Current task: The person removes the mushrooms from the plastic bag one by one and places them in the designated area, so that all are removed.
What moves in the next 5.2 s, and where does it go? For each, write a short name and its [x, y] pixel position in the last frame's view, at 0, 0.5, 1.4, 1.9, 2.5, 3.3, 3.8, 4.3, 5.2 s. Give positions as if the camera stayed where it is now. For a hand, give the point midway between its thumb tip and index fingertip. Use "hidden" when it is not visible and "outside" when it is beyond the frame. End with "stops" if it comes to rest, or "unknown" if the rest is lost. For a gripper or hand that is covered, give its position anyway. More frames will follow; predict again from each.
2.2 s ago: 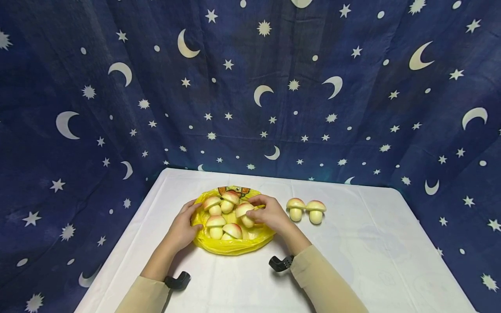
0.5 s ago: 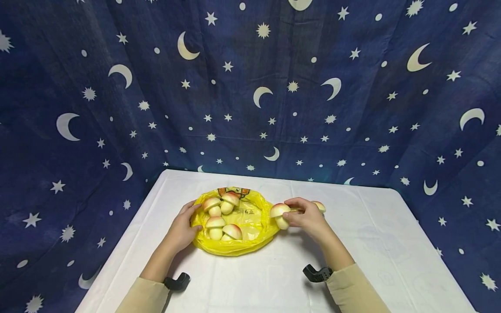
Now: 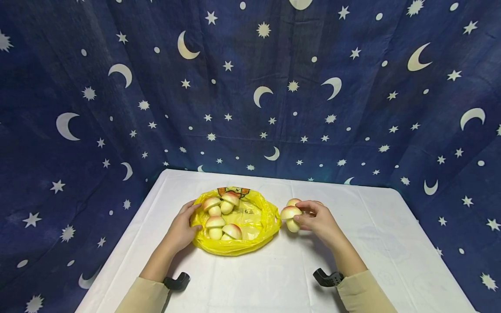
red-capped cream mushroom: [291, 217] [301, 223] [323, 232] [333, 229] [338, 223] [337, 216] stops
right hand: [297, 213] [305, 218] [328, 227] [339, 224] [343, 218] [343, 212] stops

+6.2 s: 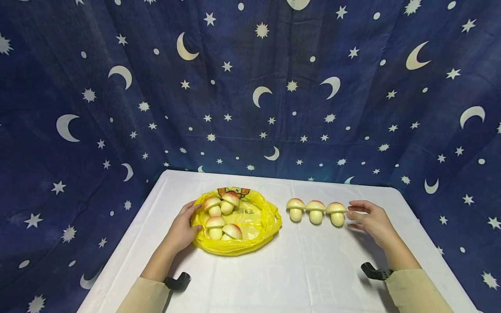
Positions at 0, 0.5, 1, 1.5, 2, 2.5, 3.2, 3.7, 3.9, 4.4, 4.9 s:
right hand: [351, 210] [346, 208] [327, 209] [310, 211] [290, 212] [272, 215] [258, 217] [249, 222] [247, 224] [241, 229] [238, 232]

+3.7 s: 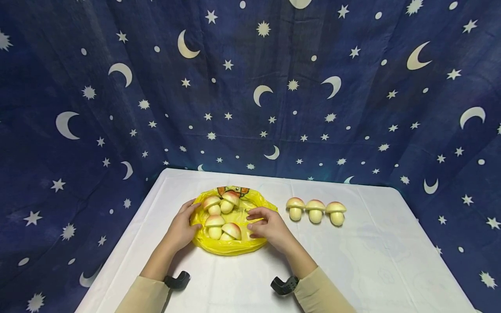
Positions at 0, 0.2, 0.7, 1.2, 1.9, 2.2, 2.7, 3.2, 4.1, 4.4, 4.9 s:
red-capped cream mushroom: [230, 232] [230, 232] [230, 232] [229, 233] [230, 231] [230, 230] [231, 230] [230, 229] [236, 226] [239, 224] [246, 221]
right hand: [249, 221] [247, 223] [241, 227] [237, 231] [237, 231] [238, 227] [236, 227] [235, 227] [240, 221] [244, 220] [250, 218]

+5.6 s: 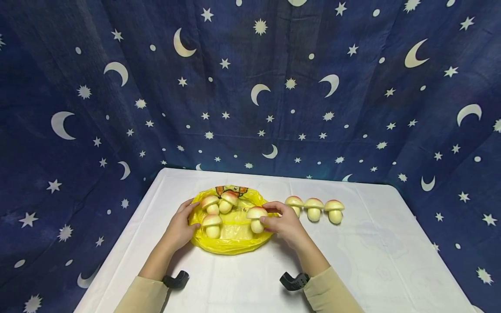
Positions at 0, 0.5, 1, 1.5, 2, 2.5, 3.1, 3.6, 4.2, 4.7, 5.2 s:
red-capped cream mushroom: [257, 218] [269, 219] [281, 220] [293, 223] [306, 226] [314, 228] [325, 229] [336, 230] [346, 229] [353, 227] [356, 222]
right hand: [262, 215] [275, 215] [286, 217] [300, 219] [313, 222] [320, 224] [332, 226] [342, 226] [353, 225] [360, 223] [363, 218]

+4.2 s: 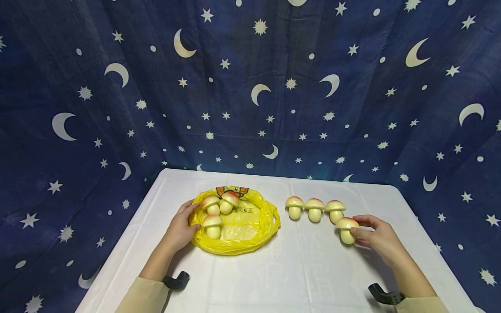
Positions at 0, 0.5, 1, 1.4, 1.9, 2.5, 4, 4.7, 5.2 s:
red-capped cream mushroom: [348, 230] [354, 227] [357, 222] [358, 218] [357, 215] stops
right hand: [354, 226] [361, 224] [364, 218] [365, 214] [364, 211] [363, 209] [373, 210] [361, 208] [343, 208]

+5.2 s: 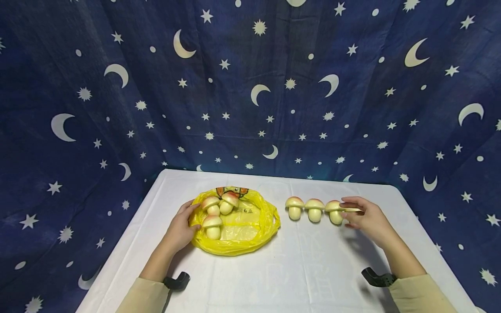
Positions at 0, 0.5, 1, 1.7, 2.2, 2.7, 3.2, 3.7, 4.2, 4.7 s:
right hand: [343, 208] [325, 211] [308, 214] [286, 217] [272, 218] [260, 218] [250, 219] [238, 220] [231, 221] [224, 219]

